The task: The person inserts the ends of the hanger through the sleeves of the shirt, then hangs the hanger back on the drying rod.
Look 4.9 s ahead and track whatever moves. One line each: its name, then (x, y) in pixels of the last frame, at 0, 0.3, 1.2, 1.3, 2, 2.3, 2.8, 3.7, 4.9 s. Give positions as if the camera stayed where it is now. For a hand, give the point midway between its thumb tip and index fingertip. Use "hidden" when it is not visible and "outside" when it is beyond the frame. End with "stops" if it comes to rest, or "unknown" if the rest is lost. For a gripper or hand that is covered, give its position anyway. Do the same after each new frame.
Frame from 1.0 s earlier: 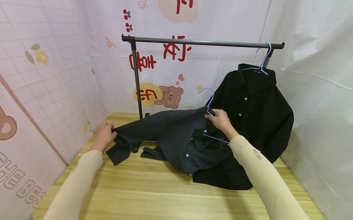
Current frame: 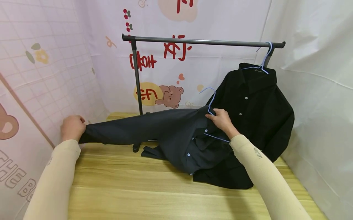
dark gray button-up shirt: (183, 137) (183, 139) (184, 143) stops
light blue wire hanger: (211, 117) (207, 118) (195, 116) (194, 116) (185, 112) (180, 111) (178, 111) (169, 110) (176, 117)
left hand: (84, 122) (102, 121) (188, 110) (188, 112) (179, 111) (175, 111) (173, 112) (167, 110) (171, 116)
right hand: (211, 117) (206, 119) (193, 115) (191, 115) (200, 113) (210, 114) (202, 130) (214, 125) (200, 124)

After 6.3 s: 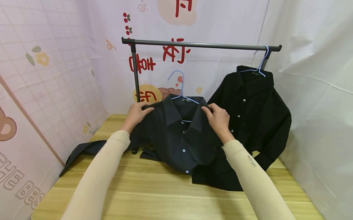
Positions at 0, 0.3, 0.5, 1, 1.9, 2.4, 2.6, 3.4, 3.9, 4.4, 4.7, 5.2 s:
dark gray button-up shirt: (181, 137) (177, 133) (175, 134) (174, 142) (159, 130) (159, 126) (159, 123) (166, 137) (168, 140) stops
light blue wire hanger: (181, 98) (184, 92) (182, 95) (171, 106) (137, 89) (132, 86) (127, 85) (157, 99) (167, 106) stops
left hand: (153, 108) (140, 100) (137, 100) (160, 106) (128, 94) (124, 92) (121, 93) (148, 102) (156, 108) (158, 108) (156, 108) (154, 108)
right hand: (206, 109) (207, 106) (204, 108) (194, 116) (214, 117) (223, 116) (228, 120) (194, 112) (188, 117) (191, 116) stops

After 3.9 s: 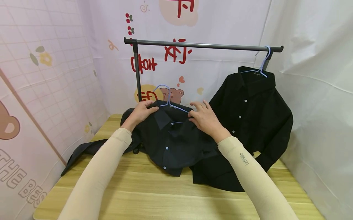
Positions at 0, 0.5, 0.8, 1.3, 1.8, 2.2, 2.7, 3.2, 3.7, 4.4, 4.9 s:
dark gray button-up shirt: (169, 140) (170, 141) (169, 141) (169, 141) (172, 136) (178, 133) (185, 133) (185, 132) (185, 129) (181, 131) (183, 133)
light blue wire hanger: (169, 106) (169, 105) (167, 106) (168, 104) (180, 95) (196, 95) (211, 101) (211, 100) (214, 98) (219, 97) (218, 98)
left hand: (158, 108) (159, 108) (157, 108) (156, 108) (133, 117) (108, 132) unknown
right hand: (189, 117) (192, 116) (191, 117) (193, 116) (204, 110) (215, 113) (226, 120) (225, 121) (227, 119) stops

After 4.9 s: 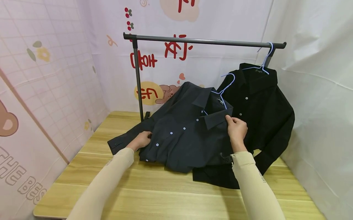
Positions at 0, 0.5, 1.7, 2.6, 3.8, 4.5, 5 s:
dark gray button-up shirt: (184, 131) (180, 129) (173, 129) (177, 136) (175, 132) (177, 127) (175, 128)
light blue wire hanger: (220, 96) (227, 97) (231, 97) (226, 99) (225, 97) (225, 95) (219, 93)
left hand: (152, 138) (127, 117) unknown
right hand: (229, 117) (235, 119) (238, 119) (232, 122) (230, 121) (229, 118) (223, 116)

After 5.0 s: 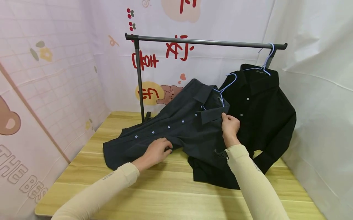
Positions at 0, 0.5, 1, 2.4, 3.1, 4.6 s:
light blue wire hanger: (220, 94) (219, 92) (222, 94) (226, 95) (227, 95) (221, 86)
left hand: (171, 149) (188, 154) (178, 138) (154, 152) (141, 156) (138, 90)

